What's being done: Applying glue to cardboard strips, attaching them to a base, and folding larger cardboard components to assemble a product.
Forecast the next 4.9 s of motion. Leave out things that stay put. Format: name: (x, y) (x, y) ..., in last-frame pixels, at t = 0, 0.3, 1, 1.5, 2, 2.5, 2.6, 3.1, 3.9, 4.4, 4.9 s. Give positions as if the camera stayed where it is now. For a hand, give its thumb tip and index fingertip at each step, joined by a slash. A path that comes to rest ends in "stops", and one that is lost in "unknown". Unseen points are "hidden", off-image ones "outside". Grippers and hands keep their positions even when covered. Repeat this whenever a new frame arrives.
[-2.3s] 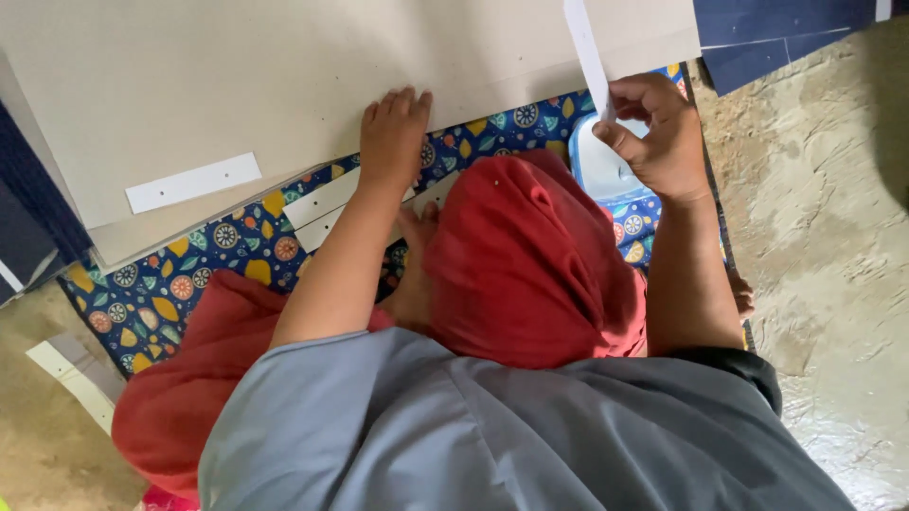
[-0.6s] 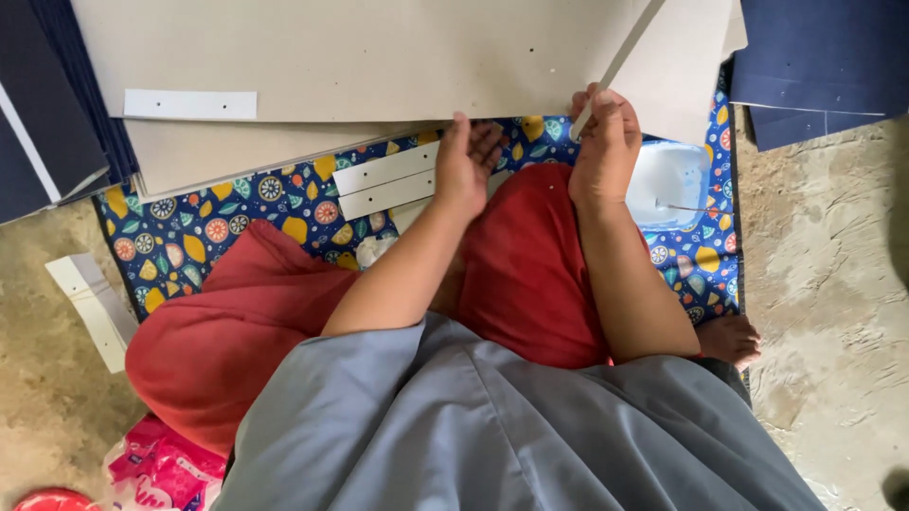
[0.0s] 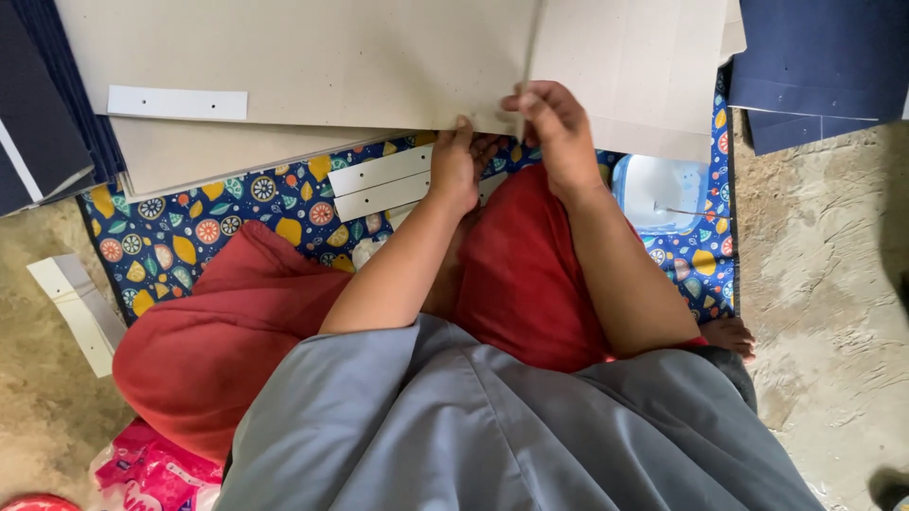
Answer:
large beige cardboard sheet: (391, 64) (382, 71) (401, 67) (388, 65) (391, 66) (393, 70) (387, 72) (393, 75) (416, 80) (403, 98) (369, 147)
white two-hole cardboard strip: (530, 60) (474, 62) (540, 62) (574, 64) (572, 64) (555, 73) (560, 69) (505, 62) (524, 151) (507, 171) (509, 194)
left hand: (459, 118)/(476, 118) (455, 119)/(474, 115) (466, 117)/(494, 118) (519, 128)/(528, 131) (522, 125)/(532, 128) (514, 122)/(522, 133) (494, 122)/(497, 133) (469, 136)/(464, 126) (461, 115)/(461, 112) (417, 181)/(423, 175) (417, 202)/(421, 189)
right hand: (527, 104)/(520, 92) (479, 104)/(480, 96) (540, 81)/(543, 65) (571, 94)/(569, 92) (567, 99)/(567, 93) (552, 112)/(554, 104) (552, 109)/(560, 95) (525, 130)/(535, 101) (569, 183)/(587, 142) (570, 180)/(591, 143) (548, 143)/(536, 126)

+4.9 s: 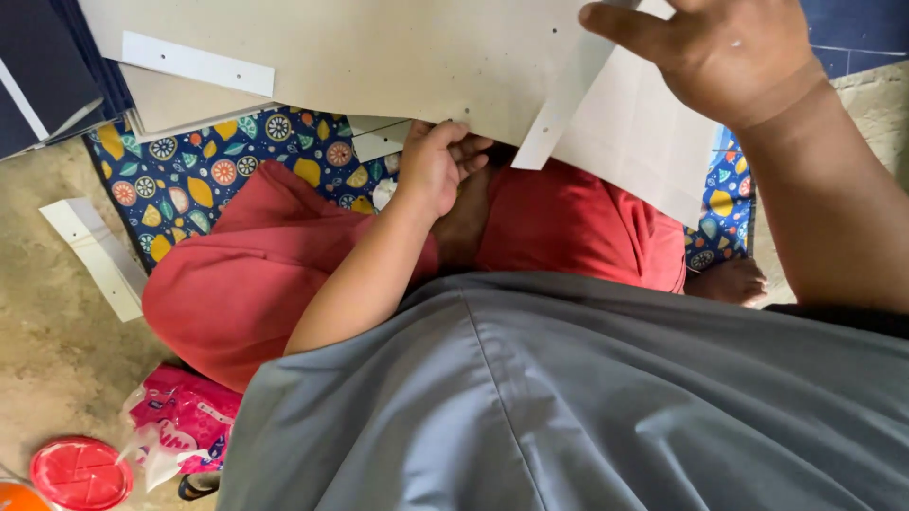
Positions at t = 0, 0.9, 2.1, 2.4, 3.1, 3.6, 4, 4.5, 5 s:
large beige cardboard sheet: (412, 64) (458, 32) (433, 69) (455, 56) (472, 64) (475, 65) (468, 64) (397, 7) outside
white two-hole cardboard strip: (568, 88) (515, 103) (570, 75) (543, 87) (529, 122) (532, 124) (525, 123) (557, 16) (547, 25)
left hand: (457, 128)/(459, 115) (528, 149)/(531, 99) (456, 106)/(464, 102) (462, 99)/(469, 107) (476, 102)/(468, 104) (473, 105)/(466, 101) (464, 102)/(451, 94) (494, 17)/(487, 18) (499, 27)/(497, 37)
right hand: (613, 23)/(601, 4) (568, 101)/(587, 25) (604, 136)/(614, 94) (588, 142)/(600, 93) (573, 152)/(578, 112) (574, 152)/(581, 105) (574, 146)/(585, 111) (607, 63)/(614, 43) (602, 45)/(614, 22)

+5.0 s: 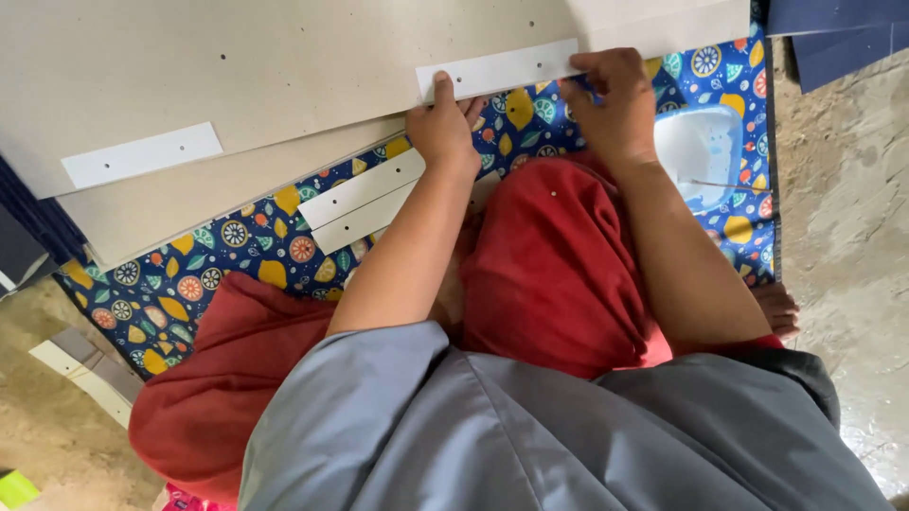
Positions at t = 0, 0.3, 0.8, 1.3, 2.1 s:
left hand: (440, 80)/(444, 82) (454, 82)/(464, 101) (442, 93)/(436, 72) (445, 97)/(439, 79) (445, 105)/(440, 85)
right hand: (569, 87)/(582, 61) (560, 86)/(563, 47) (565, 71)/(562, 40) (556, 77)/(556, 48) (562, 99)/(566, 41)

